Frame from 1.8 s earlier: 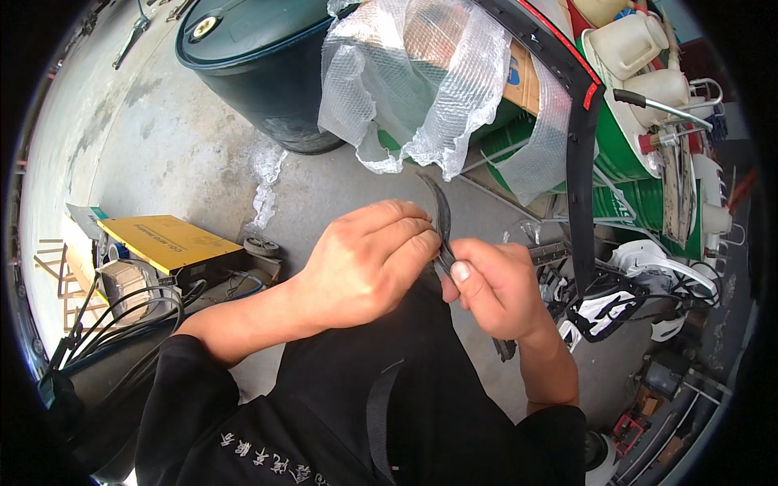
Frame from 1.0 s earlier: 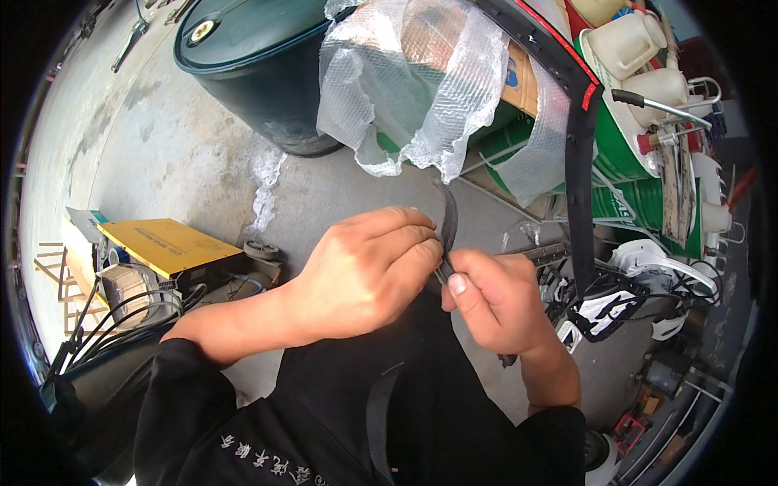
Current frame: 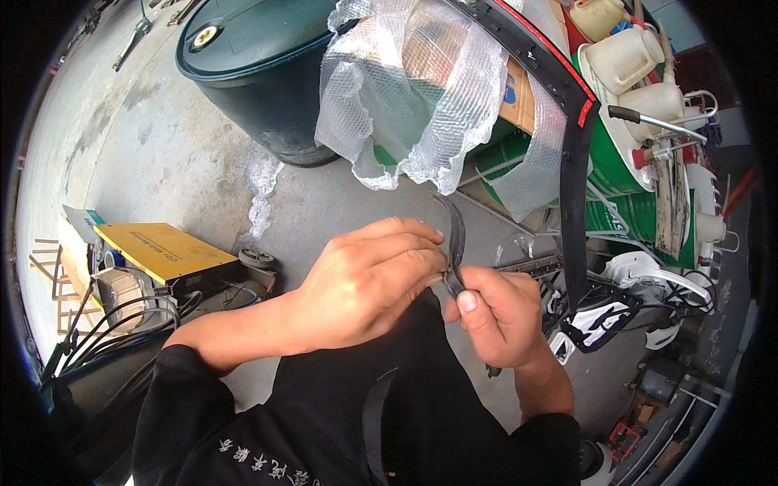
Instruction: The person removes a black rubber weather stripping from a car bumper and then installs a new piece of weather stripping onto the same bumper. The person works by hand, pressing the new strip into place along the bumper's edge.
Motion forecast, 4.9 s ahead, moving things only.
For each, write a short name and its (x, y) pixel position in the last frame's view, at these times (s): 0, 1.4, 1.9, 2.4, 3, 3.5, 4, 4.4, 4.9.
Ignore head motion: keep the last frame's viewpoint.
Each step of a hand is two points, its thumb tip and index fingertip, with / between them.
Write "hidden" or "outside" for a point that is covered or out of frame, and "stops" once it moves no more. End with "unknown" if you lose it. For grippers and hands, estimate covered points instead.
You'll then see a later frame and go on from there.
black rubber weather strip: (455, 264) (458, 263) (461, 236) (447, 241) (454, 251) (447, 246) (452, 238) (448, 240) (444, 235)
left hand: (428, 280)/(437, 264) (427, 282)/(441, 267) (436, 275)/(436, 260) (434, 282)/(432, 264) (431, 291)/(436, 275) (419, 272)/(425, 265) (424, 268)/(430, 251) (437, 267)/(429, 251) (402, 236)/(401, 227)
right hand: (463, 295)/(453, 287) (460, 307)/(459, 301) (476, 290)/(459, 272) (454, 295)/(454, 271) (442, 309)/(464, 306) (454, 301)/(469, 311) (451, 277)/(462, 297) (442, 283)/(453, 291) (457, 279)/(457, 296)

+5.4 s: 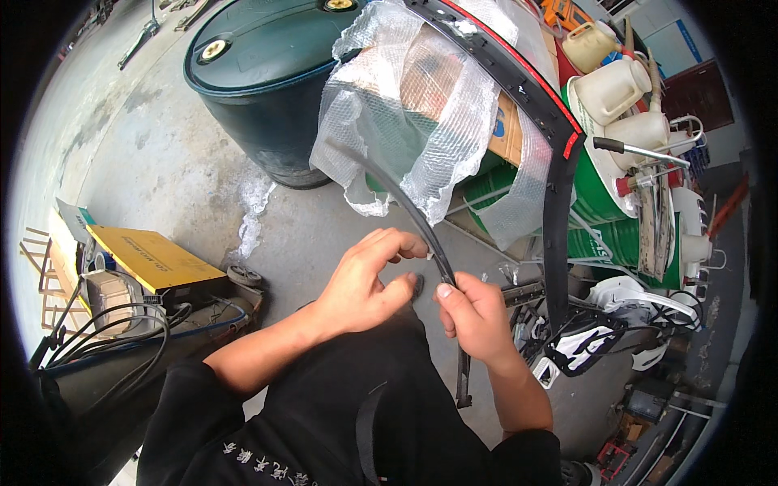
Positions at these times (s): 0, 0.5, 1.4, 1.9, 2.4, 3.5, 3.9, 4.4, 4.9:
black rubber weather strip: (439, 255) (433, 254) (445, 246) (435, 244) (445, 237) (438, 221) (433, 232) (441, 235) (450, 230)
left hand: (414, 278)/(415, 251) (421, 267)/(419, 255) (413, 249)/(413, 236) (419, 255)/(419, 244) (397, 231)/(396, 226) (430, 254)/(438, 236) (421, 242)/(425, 235) (404, 217)/(400, 213) (420, 240)/(421, 229)
right hand: (442, 288)/(441, 307) (431, 301)/(442, 312) (450, 282)/(443, 300) (437, 296)/(435, 296) (455, 271)/(443, 262) (442, 265)/(434, 241) (443, 265)/(433, 240) (455, 261)/(437, 245) (453, 239)/(449, 242)

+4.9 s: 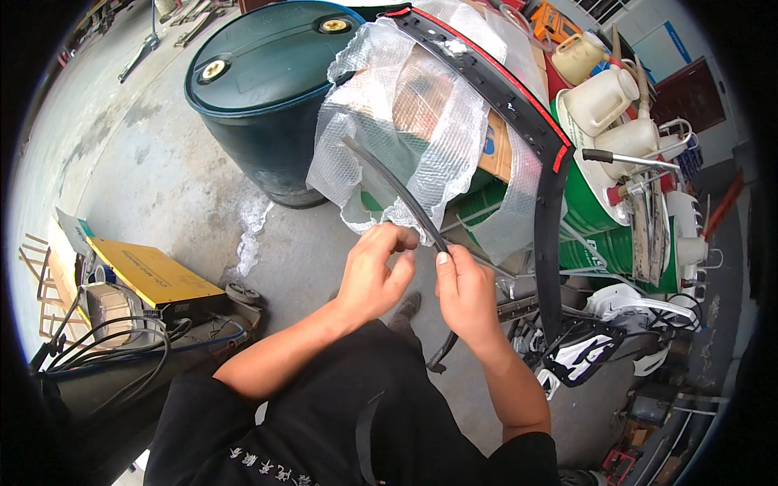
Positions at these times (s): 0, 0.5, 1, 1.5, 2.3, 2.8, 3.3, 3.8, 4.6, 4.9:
black rubber weather strip: (440, 247) (434, 251) (448, 243) (434, 243) (424, 247) (484, 209) (479, 185) (447, 213) (444, 232) (453, 229)
left hand: (412, 257)/(412, 246) (420, 255)/(417, 247) (368, 215)/(364, 218) (408, 255)/(398, 249) (391, 230)/(385, 227) (377, 255)/(371, 256) (438, 267)/(457, 281) (426, 240)/(442, 257) (426, 247)/(435, 266) (433, 248)/(442, 267)
right hand: (443, 255)/(439, 258) (438, 262)/(435, 264) (463, 261)/(449, 268) (451, 262)/(440, 269) (441, 267)/(433, 269) (492, 224)/(471, 222) (499, 130)/(467, 130) (481, 150)/(454, 149) (430, 288)/(439, 275) (435, 294)/(440, 283)

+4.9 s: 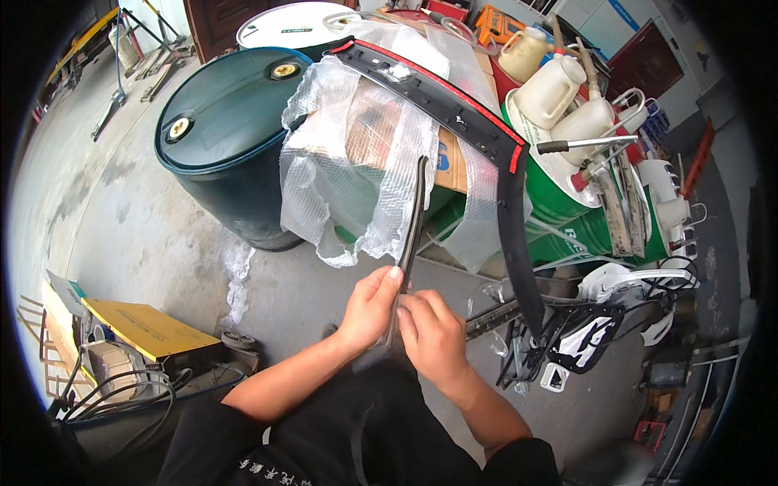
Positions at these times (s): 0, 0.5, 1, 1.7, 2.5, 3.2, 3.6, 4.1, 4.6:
black rubber weather strip: (410, 249) (418, 252) (420, 250) (416, 245) (417, 241) (409, 242) (429, 236) (470, 247) (472, 242)
left hand: (395, 270)/(408, 286) (400, 272)/(415, 289) (404, 268)/(417, 285) (402, 262)/(417, 279) (401, 260)/(417, 275) (396, 260)/(412, 275) (419, 258)/(436, 270) (460, 262)/(474, 268) (464, 256)/(475, 262)
right hand: (402, 311)/(405, 301) (406, 315)/(408, 305) (409, 312)/(410, 302) (407, 306)/(409, 296) (412, 306)/(405, 292) (405, 304)/(404, 291) (431, 303)/(432, 293) (482, 302)/(487, 294) (492, 294)/(493, 283)

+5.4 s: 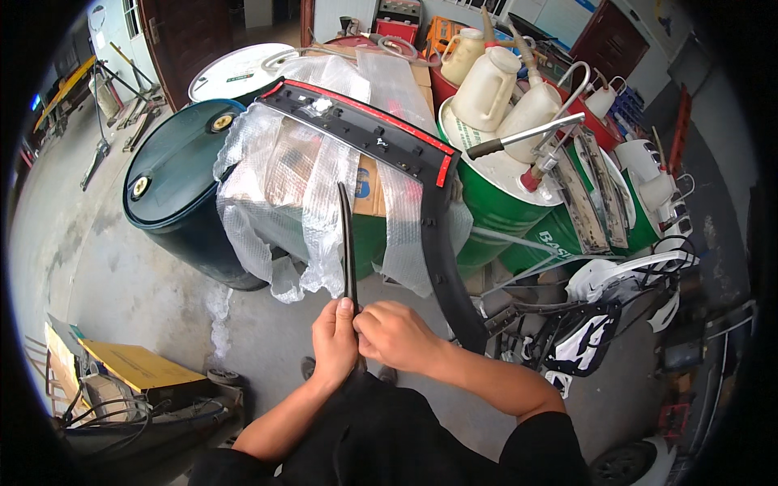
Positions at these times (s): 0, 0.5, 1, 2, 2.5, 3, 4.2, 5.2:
black rubber weather strip: (350, 277) (323, 274) (324, 269) (329, 280) (327, 279) (331, 277) (323, 300) (329, 305)
left hand: (345, 299)/(357, 314) (315, 288)/(335, 299) (328, 297)/(344, 307) (327, 297)/(346, 307) (330, 301)/(347, 309) (332, 303)/(350, 311) (369, 374)/(355, 361) (347, 358)/(350, 358)
right hand: (363, 334)/(367, 329) (371, 341)/(379, 337) (353, 336)/(348, 324) (365, 333)/(364, 324) (358, 337)/(355, 331) (366, 346)/(365, 342) (351, 347)/(356, 346) (354, 356)/(358, 352)

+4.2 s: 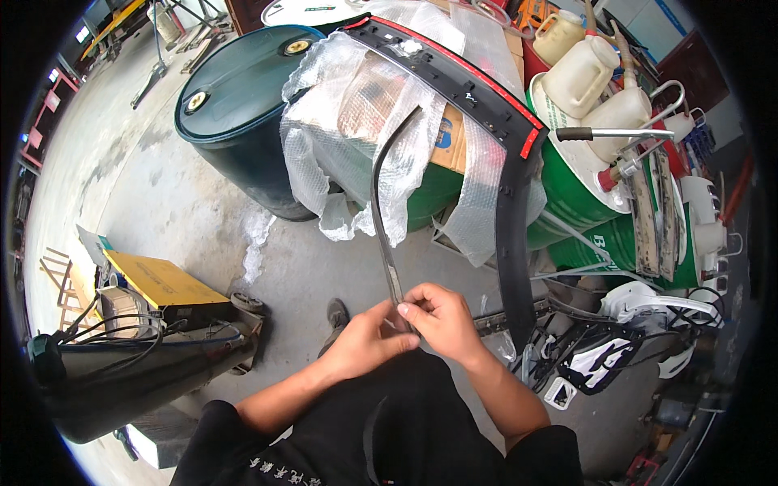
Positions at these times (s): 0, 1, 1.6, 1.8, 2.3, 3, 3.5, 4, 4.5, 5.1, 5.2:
black rubber weather strip: (385, 247) (392, 254) (412, 237) (412, 235) (401, 237) (397, 240) stops
left hand: (416, 338)/(403, 320) (397, 315)/(399, 316) (418, 278)/(429, 274) (418, 275)/(429, 273) (404, 317)/(403, 306) (401, 317)/(402, 312) (404, 313)/(402, 308) (403, 311)/(402, 306) (402, 308)/(401, 302) (409, 308)/(405, 305) (409, 311)/(404, 307)
right hand: (403, 304)/(408, 304) (407, 315)/(412, 311) (441, 324)/(445, 319) (440, 319)/(443, 315) (421, 317)/(422, 309) (422, 324)/(421, 310) (424, 317)/(424, 306) stops

